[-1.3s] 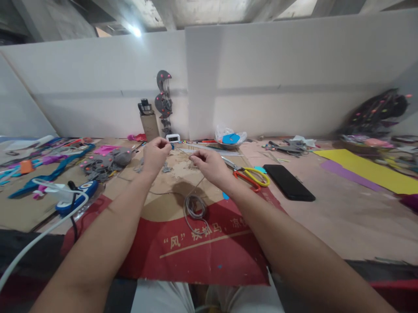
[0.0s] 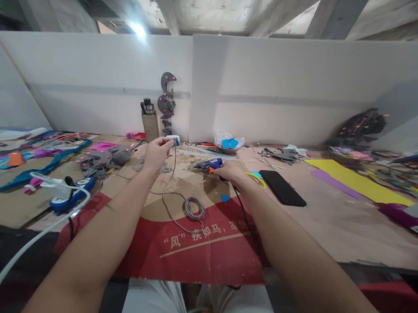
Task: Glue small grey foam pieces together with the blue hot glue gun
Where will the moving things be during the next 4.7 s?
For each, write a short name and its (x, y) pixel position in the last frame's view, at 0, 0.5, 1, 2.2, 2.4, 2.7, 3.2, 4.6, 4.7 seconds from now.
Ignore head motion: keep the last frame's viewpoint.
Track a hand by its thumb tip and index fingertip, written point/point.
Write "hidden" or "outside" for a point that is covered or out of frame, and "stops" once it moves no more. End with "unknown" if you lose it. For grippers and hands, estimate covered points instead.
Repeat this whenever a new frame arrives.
blue hot glue gun: (215, 159) (213, 145) (203, 149) (202, 150) (201, 150) (201, 150) (209, 161) hidden hidden
small blue craft piece: (176, 142) (177, 144) (180, 146) (180, 146) (180, 146) (179, 146) (184, 145) (199, 156) (200, 156)
left hand: (176, 141)/(174, 143) (176, 144)/(172, 146) (179, 146)/(174, 147) (179, 145)/(175, 147) (180, 146)/(176, 148) (178, 144)/(175, 146) (183, 144)/(182, 144) (199, 155)/(199, 155) (200, 155)/(200, 155)

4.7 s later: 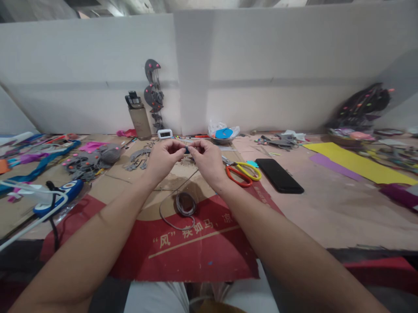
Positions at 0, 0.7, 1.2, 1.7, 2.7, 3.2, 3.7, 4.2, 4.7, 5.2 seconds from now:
blue hot glue gun: hidden hidden hidden hidden hidden hidden (209, 180) (209, 180) (204, 162) (205, 138)
small blue craft piece: (187, 150) (185, 151) (185, 151) (189, 153) (157, 137) (131, 129) (121, 127) (138, 129) (158, 132) (169, 139)
coiled grey cord: (185, 203) (185, 204) (185, 204) (185, 204) (186, 204) (196, 200) (192, 194) (189, 205) (186, 217) (186, 218)
left hand: (187, 150)/(187, 149) (186, 148)/(186, 149) (185, 149)/(186, 151) (189, 152)/(191, 152) (155, 135)/(155, 136) (129, 130)/(127, 131) (121, 128)/(119, 129) unknown
right hand: (190, 147)/(189, 149) (190, 151)/(189, 150) (190, 150)/(191, 153) (193, 150)/(192, 152) (185, 150)/(186, 157) (174, 179)/(170, 183) (186, 147)/(173, 135) (166, 191)/(155, 175) (205, 169)/(207, 170) (199, 153)/(200, 138)

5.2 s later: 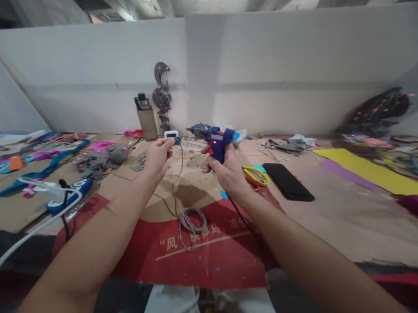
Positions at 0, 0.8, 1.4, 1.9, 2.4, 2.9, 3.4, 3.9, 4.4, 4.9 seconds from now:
blue hot glue gun: (216, 141) (205, 146) (207, 145) (209, 145) (209, 159) (218, 163) stops
small blue craft piece: (178, 141) (180, 141) (179, 141) (179, 140) (176, 139) (184, 144) (187, 147) (189, 148) (196, 152) (194, 156)
left hand: (175, 139)/(174, 140) (178, 139)/(177, 140) (178, 139)/(177, 140) (177, 139)/(176, 139) (174, 138)/(174, 138) (179, 144)/(180, 142) (184, 145)/(185, 146) (188, 146)/(186, 148) (195, 150)/(195, 147) (194, 155)/(195, 156)
right hand: (209, 156)/(210, 141) (202, 162)/(200, 154) (202, 162)/(201, 150) (203, 161)/(204, 150) (210, 165)/(217, 164) (186, 150)/(194, 143) (192, 145)/(194, 151) (194, 145)/(193, 146) (199, 149)/(198, 152) (198, 152)/(196, 154)

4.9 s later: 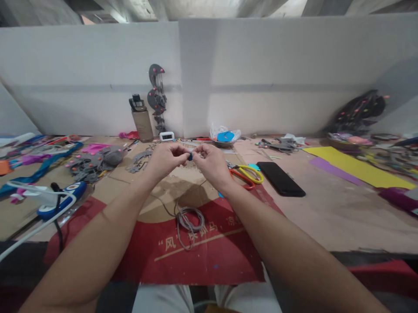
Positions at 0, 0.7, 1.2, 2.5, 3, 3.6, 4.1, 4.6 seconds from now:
small blue craft piece: (190, 156) (191, 156) (190, 158) hidden (141, 141) (147, 133) (134, 123) (144, 125)
coiled grey cord: (191, 219) (191, 219) (191, 220) (187, 189) (181, 221) (208, 190) (203, 190) (197, 192)
right hand: (194, 152)/(193, 155) (194, 151)/(193, 155) (193, 154)/(192, 156) (150, 94)/(147, 107) (170, 35)/(159, 43) (199, 179)/(203, 193) (195, 205)/(192, 190) (200, 190)/(199, 194)

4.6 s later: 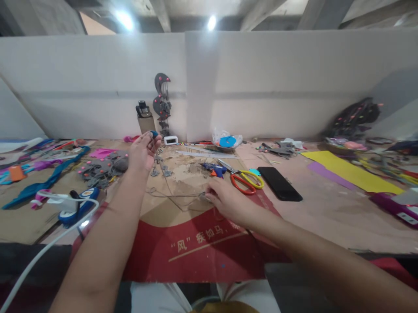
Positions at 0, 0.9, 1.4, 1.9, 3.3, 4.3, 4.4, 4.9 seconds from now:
blue hot glue gun: (215, 170) (213, 168) (225, 149) (218, 152) stops
small blue craft piece: (155, 135) (181, 142) (184, 145) stops
coiled grey cord: (205, 197) (193, 216) stops
left hand: (152, 131)/(152, 133) (179, 140)/(179, 140) (183, 143)/(182, 144) (187, 144)/(185, 146) (190, 145)/(189, 146) (191, 145)/(189, 146) (191, 145)/(189, 146) (188, 144)/(186, 145)
right hand: (208, 195)/(206, 199) (215, 176)/(218, 172) (220, 163)/(218, 155) (214, 164)/(211, 160) stops

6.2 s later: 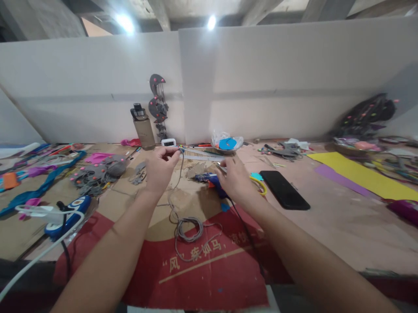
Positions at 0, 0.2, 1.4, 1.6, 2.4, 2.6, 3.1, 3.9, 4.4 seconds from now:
blue hot glue gun: (212, 181) (212, 181) (212, 181) (212, 181) (212, 181) (212, 181) (212, 181) (212, 181) (212, 151)
small blue craft piece: (182, 151) (187, 156) (187, 158) (188, 158) (191, 165) (192, 166) (181, 161) (160, 147) (170, 149)
left hand: (180, 152)/(180, 150) (184, 156)/(186, 155) (187, 157)/(185, 157) (188, 158)/(186, 157) (194, 162)/(194, 163) (194, 163)/(195, 164) (184, 159)/(184, 161) (159, 145)/(159, 144) (169, 147)/(169, 149)
right hand: (215, 171)/(220, 169) (192, 162)/(200, 152) (192, 157)/(194, 162) (192, 157)/(195, 159) (195, 162)/(194, 164) (195, 163)/(195, 166) (189, 168)/(189, 161) (214, 176)/(218, 183) (208, 165)/(208, 156)

